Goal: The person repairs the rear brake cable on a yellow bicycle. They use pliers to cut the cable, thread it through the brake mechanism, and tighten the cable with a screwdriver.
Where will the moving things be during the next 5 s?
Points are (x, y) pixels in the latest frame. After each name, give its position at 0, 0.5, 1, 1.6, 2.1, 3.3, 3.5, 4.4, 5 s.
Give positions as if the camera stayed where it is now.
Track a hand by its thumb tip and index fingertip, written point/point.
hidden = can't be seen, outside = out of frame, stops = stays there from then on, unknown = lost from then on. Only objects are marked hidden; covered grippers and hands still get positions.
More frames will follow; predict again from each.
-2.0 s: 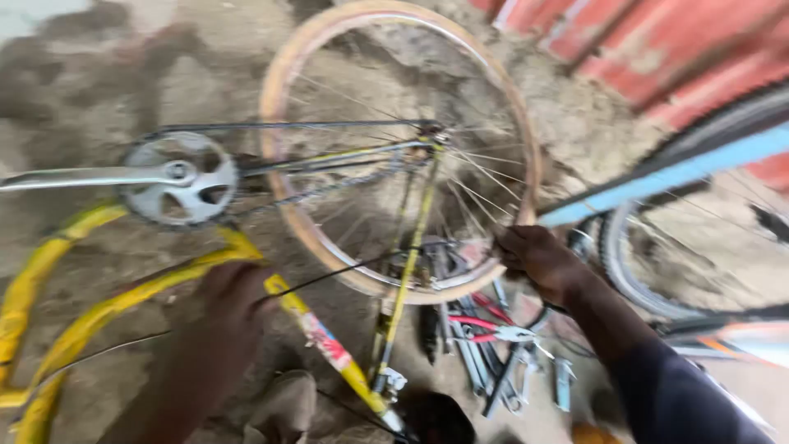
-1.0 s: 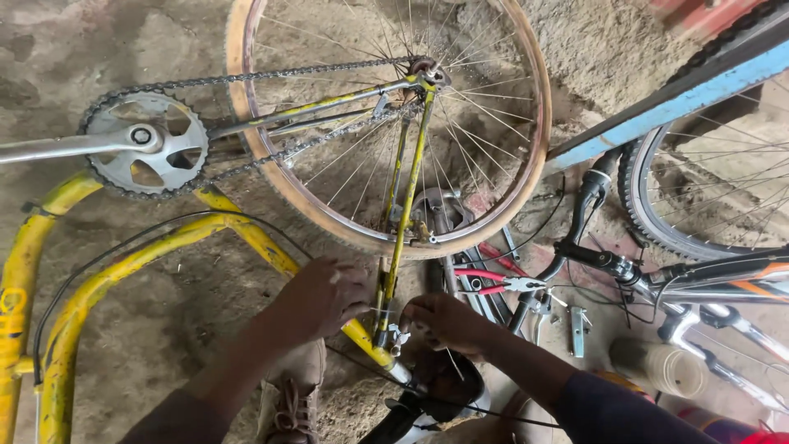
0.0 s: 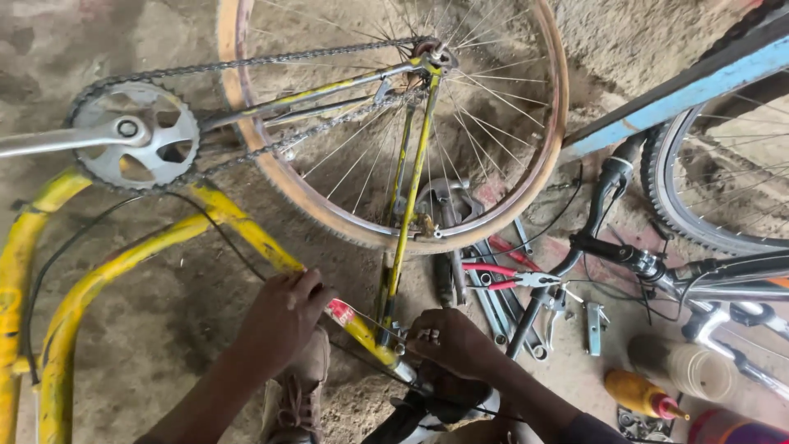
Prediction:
black brake cable: (173, 195) (176, 191) (208, 227) (234, 227) (226, 227) (220, 235) (203, 234) (217, 279) (222, 277)
left hand: (314, 309)/(327, 292) (328, 292)/(329, 293) (357, 315)/(361, 322) (366, 323)/(365, 328) (370, 323)/(375, 317) (360, 324)/(355, 316) (350, 324)/(346, 324) (370, 321)/(379, 321) (367, 325)/(362, 327)
right hand: (412, 348)/(415, 348) (417, 353)/(414, 353) (461, 363)/(466, 360) (439, 304)/(441, 295) (428, 305)/(433, 297) (434, 313)/(435, 310) (452, 292)/(446, 295) (491, 279)/(485, 263) (416, 335)/(416, 323)

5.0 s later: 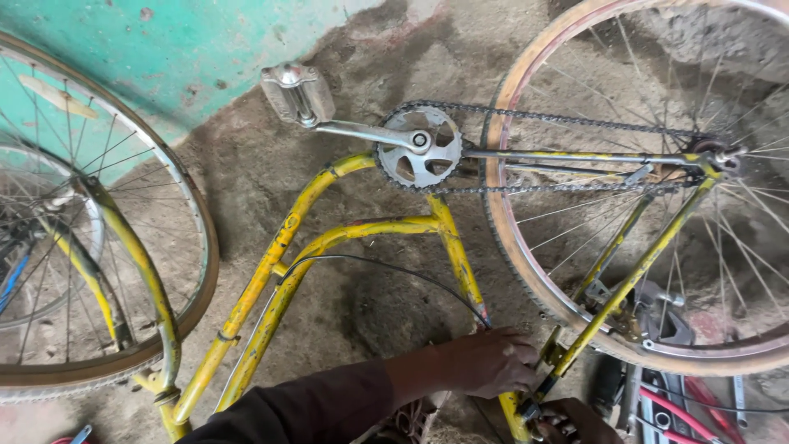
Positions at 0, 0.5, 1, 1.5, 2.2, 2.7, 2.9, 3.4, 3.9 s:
black brake cable: (407, 270) (407, 270) (418, 269) (414, 270) (424, 278) (429, 280) (438, 284) (409, 276) (421, 276)
left hand: (522, 388)/(515, 386) (519, 387)/(515, 388) (402, 275)/(399, 248) (393, 266)/(389, 261) (394, 265)/(390, 260) (412, 280)/(412, 267) (432, 290)/(435, 271) (512, 393)/(521, 393) (533, 394)/(539, 394)
right hand: (544, 427)/(547, 414) (530, 407)/(538, 386) (537, 394)/(536, 378) (537, 393)/(540, 385) (536, 415)/(539, 406) (534, 412)/(537, 404) (537, 416)/(534, 407) (548, 421)/(549, 415) (575, 424)/(574, 414)

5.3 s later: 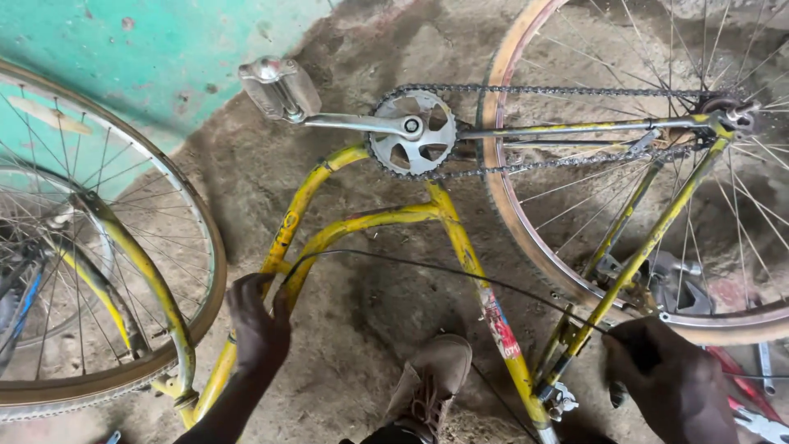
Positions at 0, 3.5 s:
left hand: (281, 294)/(269, 276) (377, 287)/(382, 278)
right hand: (610, 349)/(617, 349) (580, 389)/(585, 384)

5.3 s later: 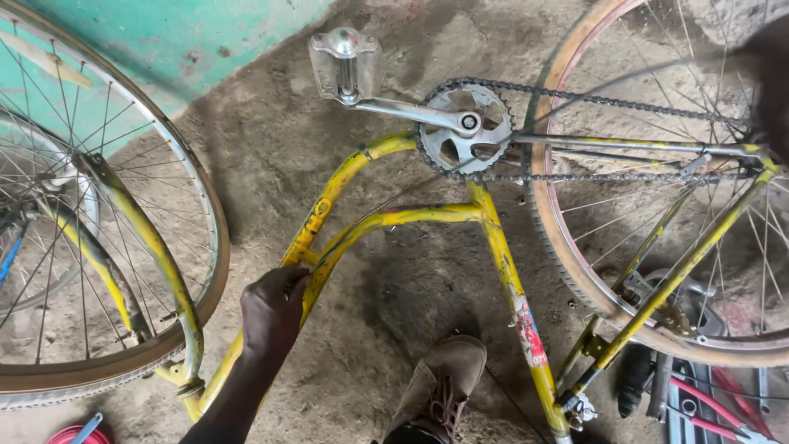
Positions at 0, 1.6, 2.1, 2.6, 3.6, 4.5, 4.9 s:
black brake cable: (493, 146) (780, 378) (683, 350) (757, 339) outside outside outside
red-handled pliers: (727, 425) (727, 425) (727, 425) (727, 425) (727, 425) outside (681, 378)
right hand: (725, 118)/(709, 91) outside outside outside outside (741, 440)/(702, 429) (697, 395)/(677, 396)

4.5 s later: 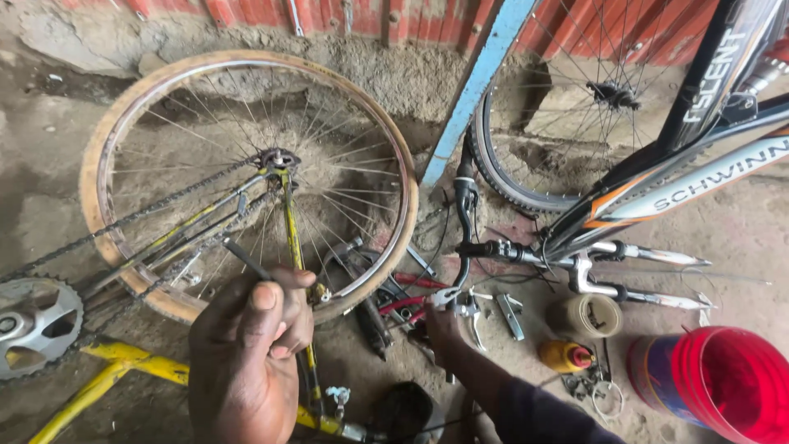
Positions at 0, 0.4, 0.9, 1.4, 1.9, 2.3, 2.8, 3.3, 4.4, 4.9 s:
black brake cable: (256, 268) (302, 311) (275, 330) outside outside outside outside outside outside outside
red-handled pliers: (427, 303) (402, 280) (419, 266) (366, 170) (204, 292) (336, 276) (327, 289) (296, 270) (291, 265) (301, 269)
left hand: (268, 293)/(307, 279) (316, 332)/(335, 305) (282, 352)/(326, 332) outside/(86, 337) outside (17, 309)/(36, 273) (40, 307)/(49, 290) (55, 327)/(67, 329) (172, 318)/(163, 310) (170, 330)/(168, 338)
right hand: (423, 296)/(414, 307) (414, 281)/(411, 291) (424, 274)/(418, 282) (401, 252)/(373, 196) (210, 436)/(192, 388) (296, 357)/(305, 329) (285, 350)/(274, 327) (279, 318)/(279, 272) (263, 341)/(279, 329) (259, 337)/(275, 330)

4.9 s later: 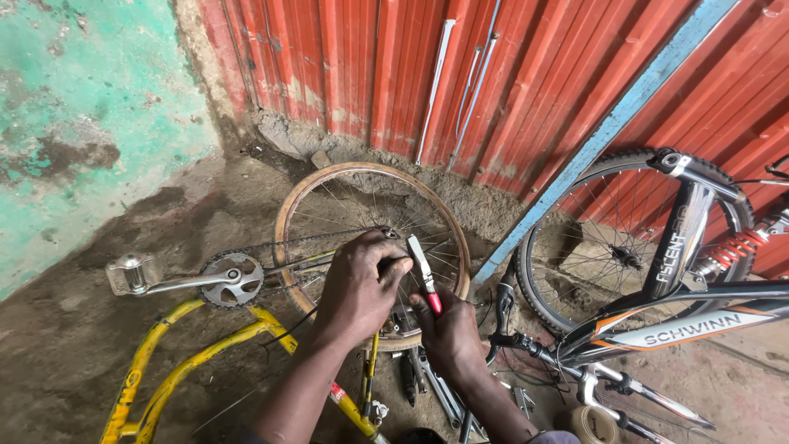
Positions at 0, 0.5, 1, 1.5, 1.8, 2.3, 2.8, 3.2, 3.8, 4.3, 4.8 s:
black brake cable: (311, 313) (323, 320) (346, 324) (348, 311) (395, 254) (391, 237) (417, 271) (427, 275) (430, 265) (429, 259) (438, 276)
red-handled pliers: (428, 282) (417, 275) (429, 281) (430, 280) (424, 270) (450, 265) (492, 226) (500, 230) (516, 246) (505, 276) (521, 246)
left hand: (403, 268)/(400, 271) (423, 264)/(390, 278) (440, 262)/(406, 267) (439, 267)/(407, 257) (406, 257)/(399, 232) (375, 252)/(381, 243) (424, 269)/(433, 272) (432, 271)/(441, 275) (428, 263)/(428, 268) (425, 259)/(423, 261) (439, 267)/(447, 273)
right hand: (414, 299)/(414, 304) (418, 303)/(421, 302) (424, 299)/(427, 306) (417, 307)/(418, 314) (416, 289)/(420, 307) (431, 281)/(430, 282) (457, 244)/(452, 243) (465, 243)/(465, 250) (460, 245)/(458, 257) (443, 268)/(446, 280) (471, 246)/(469, 259)

